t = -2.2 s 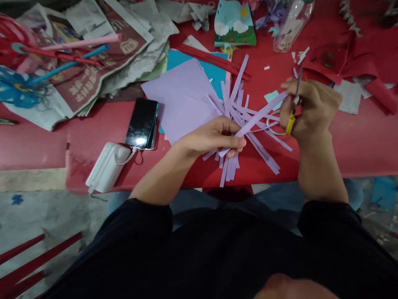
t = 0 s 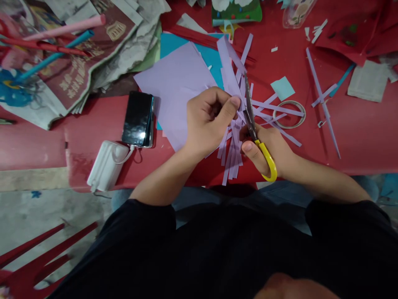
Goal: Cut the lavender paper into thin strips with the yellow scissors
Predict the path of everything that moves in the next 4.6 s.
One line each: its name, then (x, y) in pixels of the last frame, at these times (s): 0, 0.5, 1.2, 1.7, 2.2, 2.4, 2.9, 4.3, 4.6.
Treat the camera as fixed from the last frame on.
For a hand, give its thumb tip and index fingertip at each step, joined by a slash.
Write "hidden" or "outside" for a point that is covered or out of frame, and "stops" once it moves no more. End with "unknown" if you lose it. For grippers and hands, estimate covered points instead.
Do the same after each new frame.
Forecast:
yellow-handled scissors: (252, 131) (252, 131) (253, 129) (253, 128) (278, 109) (278, 109) (256, 126) hidden (253, 130)
long lavender paper strip: (233, 86) (232, 86) (231, 87) (230, 87) (248, 105) (249, 113) (235, 102) (241, 101) (242, 102)
left hand: (248, 90)/(230, 115) (245, 91)/(230, 114) (245, 92)/(230, 116) (243, 94)/(230, 116) (255, 113)/(239, 126) (259, 121)/(241, 129) (239, 90)/(231, 109) (245, 99)/(235, 105) (248, 102)/(237, 111)
right hand: (236, 145)/(244, 143) (236, 144)/(245, 144) (241, 139)/(247, 145) (240, 142)/(250, 148) (249, 123)/(254, 125) (249, 124)/(253, 127) (236, 147)/(245, 143) unknown

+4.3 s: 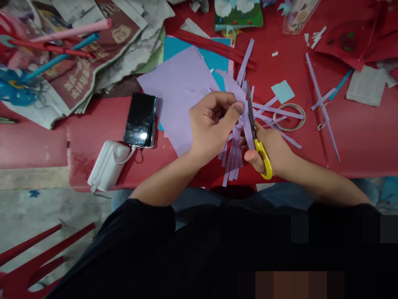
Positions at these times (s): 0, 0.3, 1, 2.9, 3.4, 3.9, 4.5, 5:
long lavender paper strip: (243, 104) (243, 105) (244, 106) (225, 84) (229, 83) (226, 84) (226, 88) (226, 88)
left hand: (246, 102)/(237, 107) (250, 105)/(239, 113) (250, 105)/(239, 116) (235, 96)/(224, 111) (241, 111)/(227, 117) (239, 107)/(227, 117) (238, 105)/(223, 115) (231, 108)/(223, 115)

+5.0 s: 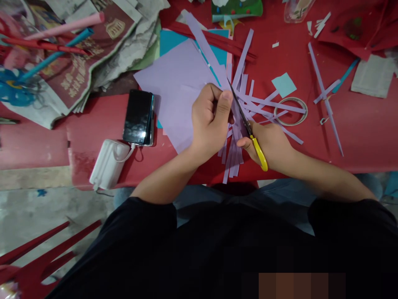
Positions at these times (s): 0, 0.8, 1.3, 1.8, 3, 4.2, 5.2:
yellow-handled scissors: (248, 128) (257, 124) (250, 119) (255, 128) (256, 127) (251, 131) (250, 129)
long lavender paper strip: (223, 81) (222, 89) (222, 90) (242, 97) (246, 106) (238, 101) (238, 104)
left hand: (229, 102)/(221, 110) (214, 73)/(225, 80) (213, 66)/(215, 89) (246, 98)/(238, 115) (251, 105)/(241, 123) (241, 96)/(233, 113) (245, 110)/(234, 119)
right hand: (232, 138)/(245, 137) (237, 144)/(247, 143) (245, 125)/(247, 146) (239, 156)/(237, 136) (241, 145)/(256, 142) (235, 158)/(235, 133) (237, 144)/(237, 137)

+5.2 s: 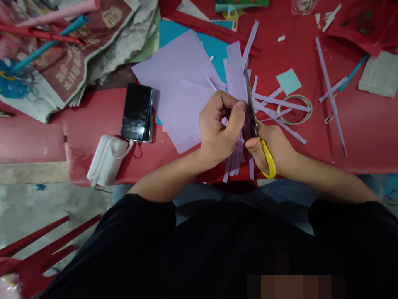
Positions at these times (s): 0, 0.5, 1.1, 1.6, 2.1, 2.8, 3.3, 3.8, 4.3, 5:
yellow-handled scissors: (254, 127) (255, 127) (254, 127) (254, 127) (249, 130) (248, 133) (251, 129) (253, 128) (254, 128) (265, 120)
long lavender paper strip: (242, 100) (241, 100) (241, 100) (241, 100) (231, 111) (227, 106) (239, 113) (243, 119) (245, 119) (247, 122)
left hand: (250, 107)/(237, 116) (248, 105)/(234, 117) (249, 106)/(236, 116) (242, 106)/(233, 113) (225, 91)/(221, 103) (201, 82)/(217, 93) (234, 103)/(231, 108) (239, 102)/(235, 114) (244, 113)/(237, 116) (235, 101)/(238, 114)
right hand: (239, 142)/(239, 135) (241, 144)/(242, 134) (241, 146)/(248, 139) (240, 145)/(248, 140) (234, 162)/(241, 145) (243, 169)/(243, 147) (236, 161)/(241, 137) (237, 159)/(240, 136) (242, 150)/(248, 141) (237, 131)/(252, 135)

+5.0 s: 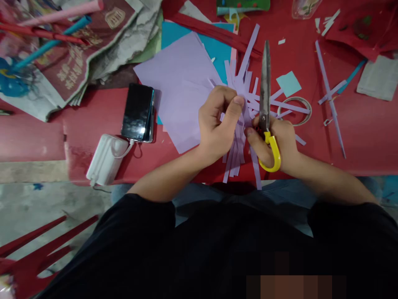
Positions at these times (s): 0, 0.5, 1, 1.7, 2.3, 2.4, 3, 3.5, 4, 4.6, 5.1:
yellow-handled scissors: (265, 121) (267, 115) (258, 126) (256, 131) (258, 132) (258, 132) (258, 129) (255, 131) stops
long lavender paper strip: (248, 123) (275, 155) (246, 117) (247, 122) (250, 126) (250, 126) (251, 126) (246, 125) stops
left hand: (236, 102)/(238, 115) (245, 101)/(247, 111) (243, 108)/(243, 115) (251, 121)/(241, 123) (251, 116)/(242, 124) (249, 117)/(242, 124) (259, 123)/(242, 128) (250, 112)/(237, 122) (246, 118)/(237, 121) (246, 108)/(236, 119) (248, 124)/(238, 122)
right hand: (238, 132)/(252, 136) (253, 120)/(254, 137) (243, 159)/(241, 133) (234, 163)/(239, 130) (243, 152)/(242, 137) (246, 150)/(243, 137) (249, 150)/(248, 140) (247, 171)/(240, 140) (235, 162)/(241, 135) (235, 166)/(241, 139) (244, 156)/(244, 140)

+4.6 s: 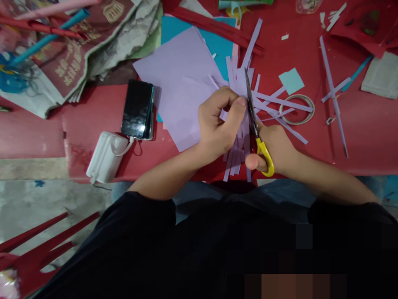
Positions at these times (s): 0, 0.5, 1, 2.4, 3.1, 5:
yellow-handled scissors: (255, 129) (256, 130) (256, 130) (256, 134) (264, 124) (275, 114)
long lavender paper strip: (246, 121) (247, 122) (247, 122) (244, 121) (242, 109) (229, 74)
left hand: (248, 105)/(238, 117) (250, 122)/(239, 119) (246, 114)/(235, 122) (239, 86)/(232, 109) (225, 75)/(227, 86) (239, 76)/(232, 94)
right hand: (236, 164)/(242, 137) (246, 154)/(245, 138) (244, 151)/(246, 141) (245, 156)/(250, 147) (246, 131)/(249, 131) (248, 129)/(258, 125)

